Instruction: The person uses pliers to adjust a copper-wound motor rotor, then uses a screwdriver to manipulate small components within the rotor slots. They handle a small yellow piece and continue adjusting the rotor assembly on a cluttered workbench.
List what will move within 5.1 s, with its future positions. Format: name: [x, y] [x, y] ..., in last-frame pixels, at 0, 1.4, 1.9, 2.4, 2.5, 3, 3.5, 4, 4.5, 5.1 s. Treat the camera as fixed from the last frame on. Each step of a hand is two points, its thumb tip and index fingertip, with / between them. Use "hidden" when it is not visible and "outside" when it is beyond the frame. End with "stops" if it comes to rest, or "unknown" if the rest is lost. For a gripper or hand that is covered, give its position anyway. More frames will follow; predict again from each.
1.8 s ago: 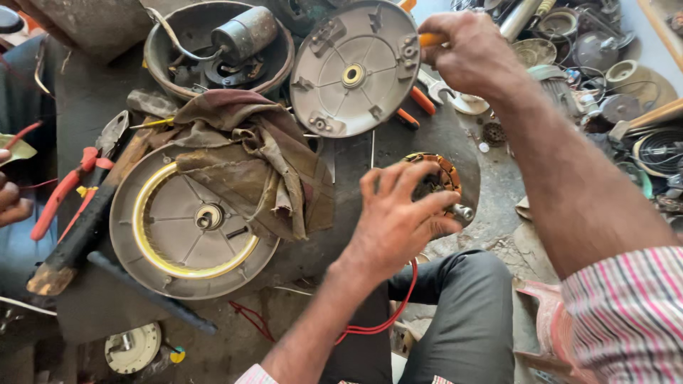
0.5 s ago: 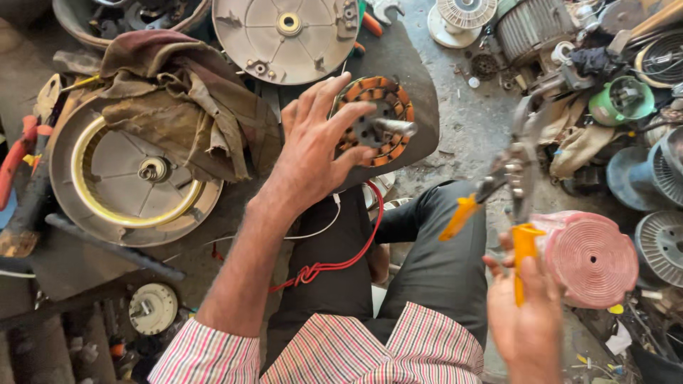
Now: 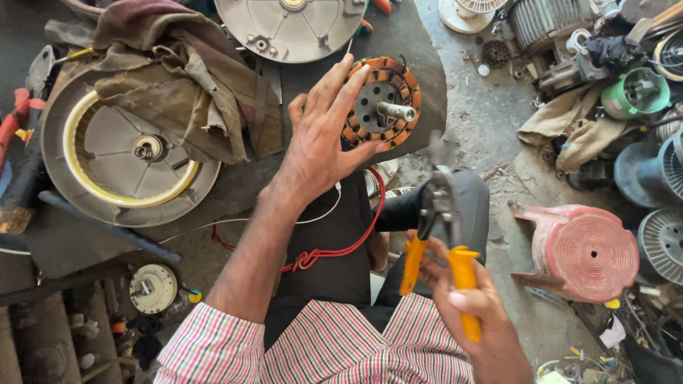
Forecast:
yellow-handled cutting pliers: [440, 229] [460, 162] [468, 164] [474, 166] [474, 165] [466, 156] [461, 151] [454, 155] [437, 241] [407, 247]
left hand: [381, 152]/[364, 68] [385, 156]/[372, 73] [387, 156]/[376, 73] [385, 156]/[373, 73] [385, 156]/[375, 74] [385, 154]/[374, 72] [384, 153]/[372, 69] [382, 153]/[371, 67] [396, 149]/[408, 91] [389, 122]/[369, 122]
right hand: [451, 300]/[434, 248] [477, 216]/[463, 160] [481, 206]/[489, 154] [491, 214]/[500, 161] [499, 225]/[480, 190] [483, 198]/[494, 148] [480, 193]/[497, 143] [474, 189]/[486, 144] [430, 263]/[422, 246] [400, 274]/[390, 260]

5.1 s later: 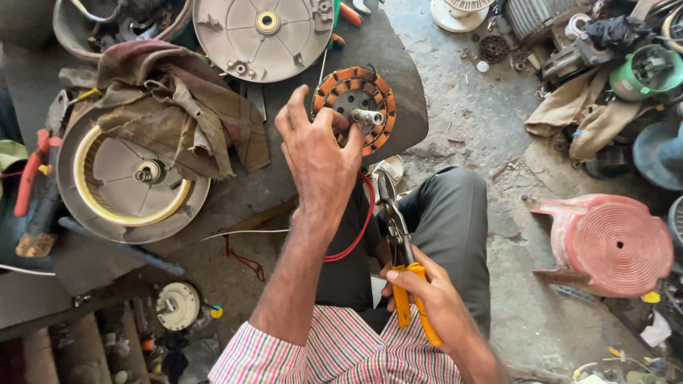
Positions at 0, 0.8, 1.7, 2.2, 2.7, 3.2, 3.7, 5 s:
yellow-handled cutting pliers: [400, 245] [415, 246] [399, 169] [402, 167] [462, 215] [463, 215] [437, 215] [409, 221]
knotted red wire: [333, 257] [333, 257] [333, 257] [333, 257] [301, 264] [286, 329] [140, 278] [140, 278]
left hand: [362, 126]/[343, 129] [356, 128]/[340, 126] [347, 137]/[332, 143] [354, 139]/[334, 150] [373, 219]/[354, 209] [281, 341]/[277, 329] [330, 165]/[347, 142] [348, 151]/[350, 127]
right hand: [394, 273]/[386, 260] [401, 276]/[404, 245] [410, 210]/[415, 155] [419, 206]/[416, 152] [456, 248]/[453, 235] [456, 243]/[454, 229] [426, 244]/[426, 224] [398, 252]/[403, 223]

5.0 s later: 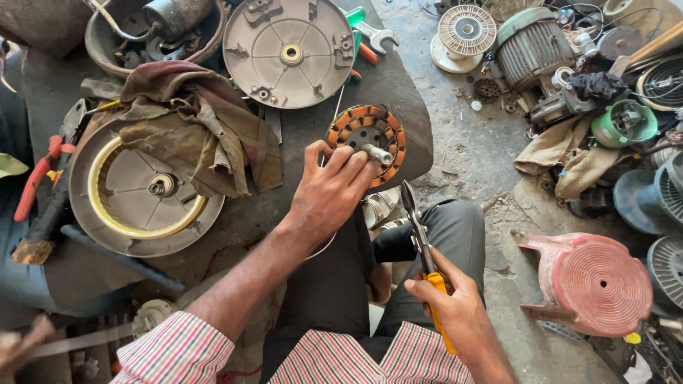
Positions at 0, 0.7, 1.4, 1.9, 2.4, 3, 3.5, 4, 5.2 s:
copper-wound motor rotor: [366, 145] [364, 143] [363, 142] [364, 144] [364, 144] [364, 144] [366, 141] [382, 167] [358, 141]
yellow-handled cutting pliers: [424, 253] [429, 257] [435, 257] [446, 113] [406, 80] [391, 77] stops
left hand: [370, 181]/[375, 158] [365, 184]/[370, 163] [361, 181]/[365, 166] [337, 205]/[341, 194] [242, 321]/[234, 311] [315, 289]/[298, 243] [382, 179]/[367, 91] [364, 171]/[346, 132] [340, 161]/[337, 103]
right hand: [410, 283]/[413, 253] [415, 286]/[416, 255] [420, 284]/[428, 251] [456, 153]/[452, 89] [431, 113]/[396, 57] [433, 118]/[374, 51] [435, 201]/[460, 155] [342, 218]/[406, 110] [348, 147]/[365, 106]

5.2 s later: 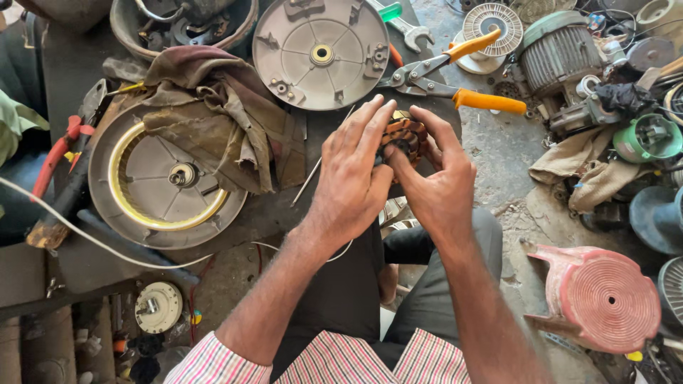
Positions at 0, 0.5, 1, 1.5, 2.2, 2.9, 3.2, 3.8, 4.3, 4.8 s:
long green-handled screwdriver: [347, 117] [347, 117] [347, 117] [347, 117] [347, 117] [344, 117] [332, 113] [596, 206] [397, 320] [432, 255]
left hand: [379, 166]/[386, 105] [379, 163]/[388, 104] [374, 167]/[387, 105] [375, 166]/[386, 105] [381, 149]/[379, 106] [393, 151]/[388, 102] [400, 152]/[390, 102] [394, 154]/[389, 106] [399, 156]/[393, 103] [413, 160]/[391, 101]
right hand: [387, 151]/[411, 111] [387, 155]/[409, 113] [391, 150]/[413, 111] [390, 152]/[411, 112] [435, 162]/[453, 136] [381, 139]/[387, 107] [310, 159]/[307, 154] [675, 178]/[668, 177] [409, 338]/[407, 332] [440, 302]/[440, 253]

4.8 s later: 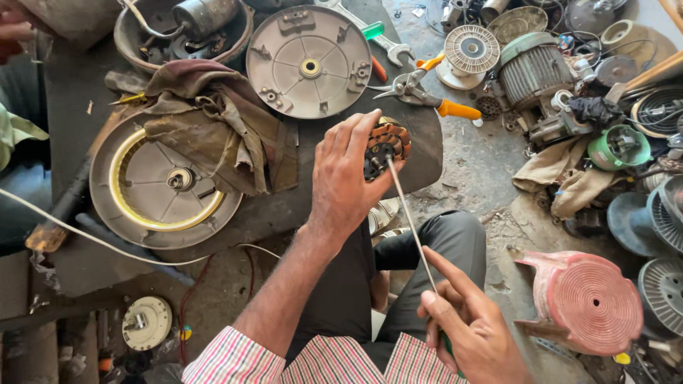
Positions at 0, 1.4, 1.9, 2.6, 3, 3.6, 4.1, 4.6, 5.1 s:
copper-wound motor rotor: [383, 148] [383, 147] [369, 153] [362, 155] [368, 159] [374, 151] [373, 157] [375, 153] [382, 153]
long green-handled screwdriver: [420, 254] [441, 235] [455, 235] [420, 196] [430, 206] [528, 239] [529, 212] [531, 181] [533, 190]
left hand: [399, 165]/[376, 110] [399, 155]/[379, 116] [445, 221]/[459, 182] [415, 200]/[427, 192] [430, 216]/[441, 194] [380, 154]/[369, 116] [383, 157]/[371, 122] [377, 162]/[369, 119] [381, 161]/[382, 140]
right hand: [430, 298]/[428, 252] [466, 282]/[472, 257] [489, 254]/[495, 235] [500, 261]/[515, 226] [456, 245]/[470, 217] [649, 281]/[633, 275] [644, 274]/[609, 271] [595, 272]/[566, 272] [594, 273]/[572, 265]

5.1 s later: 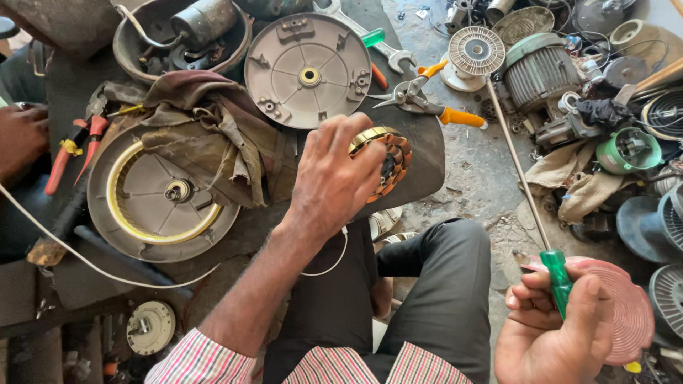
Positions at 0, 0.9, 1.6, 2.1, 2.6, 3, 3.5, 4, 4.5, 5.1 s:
copper-wound motor rotor: [378, 163] [364, 167] [388, 232] [370, 195] [364, 159] [372, 161] stops
long green-handled screwdriver: [531, 203] [567, 198] [442, 235] [423, 198] [462, 194] [415, 185] [394, 147] [391, 146] stops
grey fan cover with yellow ring: [163, 190] [163, 190] [163, 190] [163, 190] [163, 190] [163, 190] [163, 190] [183, 222] [161, 210] [210, 99]
small yellow piece: hidden hidden [411, 211] [378, 201] [374, 190] [370, 182] [366, 172] stops
left hand: [377, 171]/[377, 151] [366, 168]/[353, 122] [395, 266]/[403, 234] [375, 184]/[365, 165] [369, 153]/[368, 131] [364, 175]/[366, 151] [342, 199]/[337, 178] [214, 264]/[261, 268] [187, 243]/[235, 254] [229, 142]/[256, 163]
right hand: [594, 289]/[572, 279] [617, 296]/[580, 281] [424, 230]/[413, 242] [389, 210]/[394, 205] [432, 221]/[430, 209] [381, 205]/[389, 189] [364, 183]/[371, 174] stops

